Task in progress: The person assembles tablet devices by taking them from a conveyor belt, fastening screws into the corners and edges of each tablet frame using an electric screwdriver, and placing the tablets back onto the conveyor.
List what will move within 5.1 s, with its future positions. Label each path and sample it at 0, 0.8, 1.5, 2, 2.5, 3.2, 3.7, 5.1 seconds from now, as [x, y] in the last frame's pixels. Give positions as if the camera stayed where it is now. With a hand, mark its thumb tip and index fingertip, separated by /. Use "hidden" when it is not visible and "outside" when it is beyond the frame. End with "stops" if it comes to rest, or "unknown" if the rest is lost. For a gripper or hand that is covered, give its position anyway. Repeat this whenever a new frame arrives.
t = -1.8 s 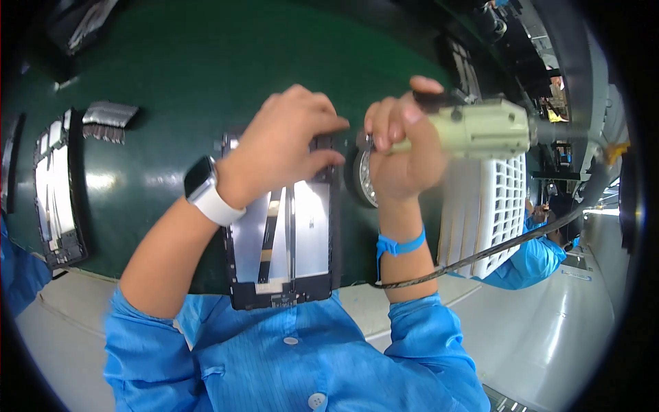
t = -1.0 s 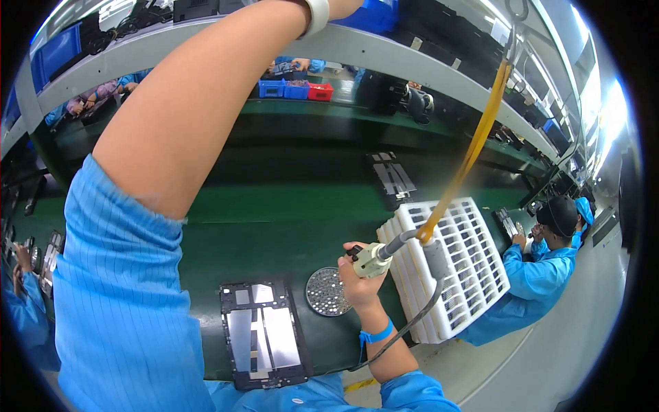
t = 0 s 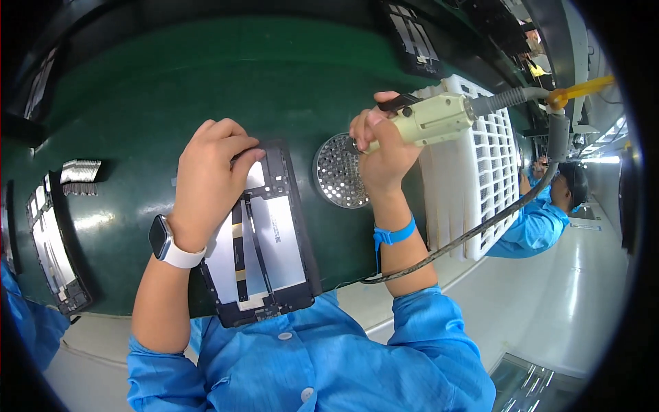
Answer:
pale green electric screwdriver: [430, 121] [428, 112] [371, 90] [370, 94] [428, 113] [433, 119] [397, 136] [404, 141]
open black tablet frame: [255, 235] [250, 234] [245, 236] [245, 236] [243, 236] [238, 235] [233, 235] [227, 236]
left hand: [254, 152]/[252, 143] [265, 148]/[253, 135] [271, 148]/[262, 138] [272, 149]/[263, 138] [271, 149]/[263, 141] [290, 176]/[292, 150] [289, 182]/[281, 170] [281, 176]/[285, 153]
right hand: [373, 113]/[379, 95] [374, 104]/[377, 85] [301, 98]/[302, 77] [298, 105]/[301, 82] [377, 105]/[377, 84] [362, 113]/[357, 80] [318, 143]/[314, 96] [321, 143]/[322, 100]

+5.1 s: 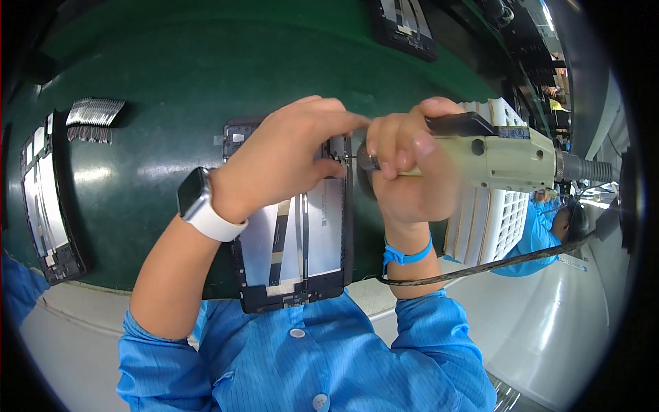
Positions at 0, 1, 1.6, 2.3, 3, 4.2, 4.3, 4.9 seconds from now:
pale green electric screwdriver: [492, 159] [444, 128] [500, 165] [494, 135] [474, 131] [485, 149] [484, 151] [485, 158]
open black tablet frame: [289, 216] [289, 219] [251, 77] outside stops
open black tablet frame: [404, 23] [404, 23] [404, 23] [404, 23] [404, 23] [276, 116] stops
left hand: [336, 158]/[348, 136] [312, 109]/[336, 86] [276, 172]/[290, 155] [437, 364]/[454, 349] [396, 125]/[406, 60] [228, 207]/[208, 170] [167, 171]/[146, 126] [127, 76]/[125, 75]
right hand: [416, 139]/[425, 98] [358, 119]/[370, 95] [457, 147]/[466, 124] [444, 118]/[448, 100] [421, 126]/[425, 102] [440, 139]/[448, 108] [439, 141]/[447, 112] [431, 139]/[452, 118]

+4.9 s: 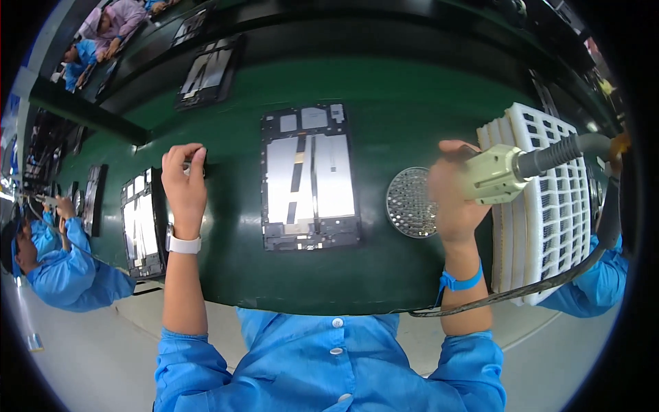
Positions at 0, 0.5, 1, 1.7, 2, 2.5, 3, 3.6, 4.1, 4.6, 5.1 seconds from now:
pale green electric screwdriver: [492, 175] [486, 173] [495, 169] [425, 149] [426, 157] [506, 163] [487, 152] [496, 155] [414, 169] [408, 189] [504, 178]
open black tablet frame: [308, 176] [308, 176] [310, 196] [307, 264] [306, 265] [307, 266] [308, 264] [307, 266] [303, 263] [301, 264] [307, 251]
left hand: [202, 151]/[202, 150] [337, 100]/[333, 96] [339, 117]/[337, 114] [346, 190]/[350, 192] [345, 189]/[349, 191] [346, 191]/[346, 188] [344, 191]/[346, 186] [345, 190]/[347, 184] [347, 187]/[352, 187] [341, 187]/[346, 184] [329, 331]/[335, 311]
right hand: [431, 171]/[444, 145] [429, 169]/[448, 144] [438, 163]/[449, 139] [358, 161]/[361, 137] [353, 169]/[361, 148] [454, 155]/[456, 125] [439, 150]/[441, 133] [442, 149]/[443, 125] [353, 185]/[352, 154] [338, 197]/[337, 176] [448, 169]/[452, 141]

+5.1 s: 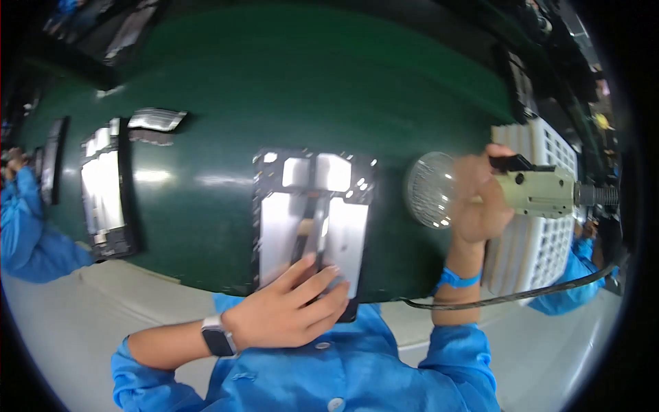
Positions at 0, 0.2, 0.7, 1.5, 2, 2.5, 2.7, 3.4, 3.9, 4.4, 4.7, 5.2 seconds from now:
pale green electric screwdriver: [533, 193] [516, 194] [525, 171] [513, 147] [517, 152] [522, 185] [524, 183] [524, 184] [514, 184] [517, 184] [527, 169] [494, 139]
open black tablet frame: [312, 232] [277, 103] [204, 8] stops
open black tablet frame: [106, 190] [106, 190] [106, 190] [97, 191] [226, 173] [330, 224] [330, 224] [330, 224] [330, 225] [330, 224] [326, 233] [327, 242]
left hand: [329, 320]/[337, 299] [311, 184]/[327, 156] [237, 82]/[245, 40] [73, 217]/[76, 203] [179, 230]/[163, 186] [185, 123]/[188, 99] [194, 120]/[201, 105] [362, 130]/[364, 113] [379, 146]/[378, 129] [386, 148]/[384, 138] [382, 152]/[379, 145] [375, 159]/[374, 159]
right hand: [484, 168]/[490, 141] [467, 178]/[479, 153] [470, 151]/[482, 136] [465, 135]/[471, 121] [464, 135]/[473, 118] [468, 166]/[479, 136] [466, 165]/[479, 133] [476, 170]/[483, 134] [451, 164]/[468, 136] [452, 165]/[469, 136] [458, 155]/[471, 122] [421, 129]/[428, 103]

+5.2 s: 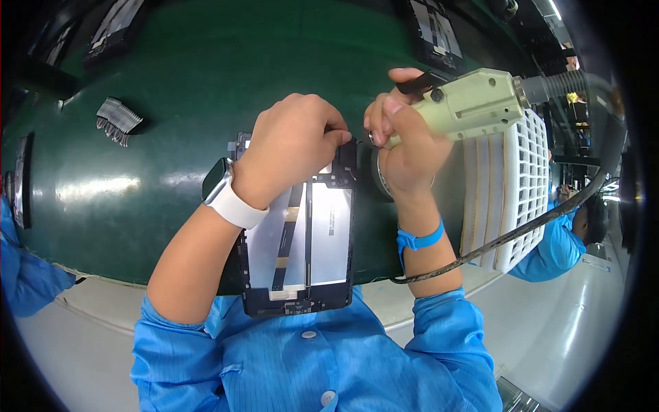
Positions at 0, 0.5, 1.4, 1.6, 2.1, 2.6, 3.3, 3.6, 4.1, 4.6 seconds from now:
pale green electric screwdriver: [463, 107] [456, 109] [480, 135] [480, 137] [478, 133] [473, 133] [457, 137] [507, 152] [497, 146] [478, 133]
open black tablet frame: [298, 227] [296, 226] [298, 225] [297, 224] [297, 224] [293, 224] [292, 229] [295, 233] [311, 225] [266, 98]
left hand: [339, 136]/[339, 136] [338, 135]/[340, 136] [342, 147]/[336, 132] [341, 149]/[335, 134] [342, 145]/[334, 132] [342, 141]/[338, 135] [339, 139]/[342, 133] [333, 180]/[340, 159] [332, 252]/[334, 212] [254, 180]/[262, 140]
right hand: [386, 101]/[392, 74] [374, 109]/[381, 84] [418, 125]/[426, 103] [420, 127]/[427, 107] [418, 124]/[425, 103] [387, 128]/[383, 87] [363, 138]/[372, 106] [439, 133]/[449, 97] [430, 135]/[441, 109] [416, 131]/[425, 107]

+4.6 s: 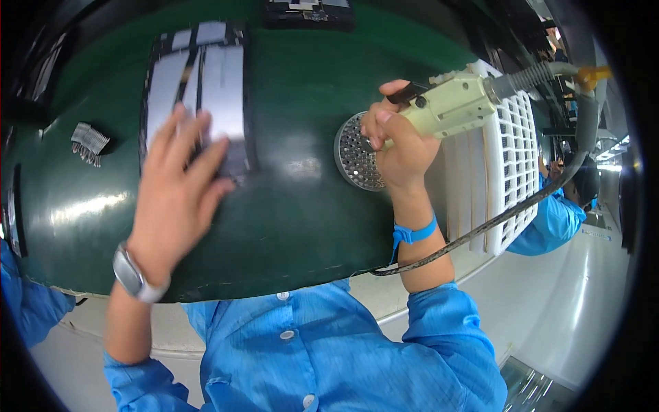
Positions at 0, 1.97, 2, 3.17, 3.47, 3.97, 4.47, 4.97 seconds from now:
pale green electric screwdriver: [448, 106] [464, 129] [469, 132] [455, 117] [464, 117] [443, 82] [418, 78] [409, 85]
open black tablet frame: [198, 103] outside stops
open black tablet frame: [307, 11] [307, 11] [307, 11] [272, 151] [262, 151] [260, 245] [254, 243] [261, 245]
left hand: [218, 186]/[218, 144] [130, 95]/[120, 76] [130, 113]/[121, 89] [302, 56]/[289, 46] [303, 61]/[291, 59] [296, 136]/[294, 134] stops
right hand: [378, 113]/[385, 87] [394, 118]/[412, 91] [395, 120]/[414, 92] [394, 110]/[412, 78] [394, 109]/[417, 81] [347, 90]/[344, 52] [328, 95]/[330, 63] [318, 104]/[319, 70]

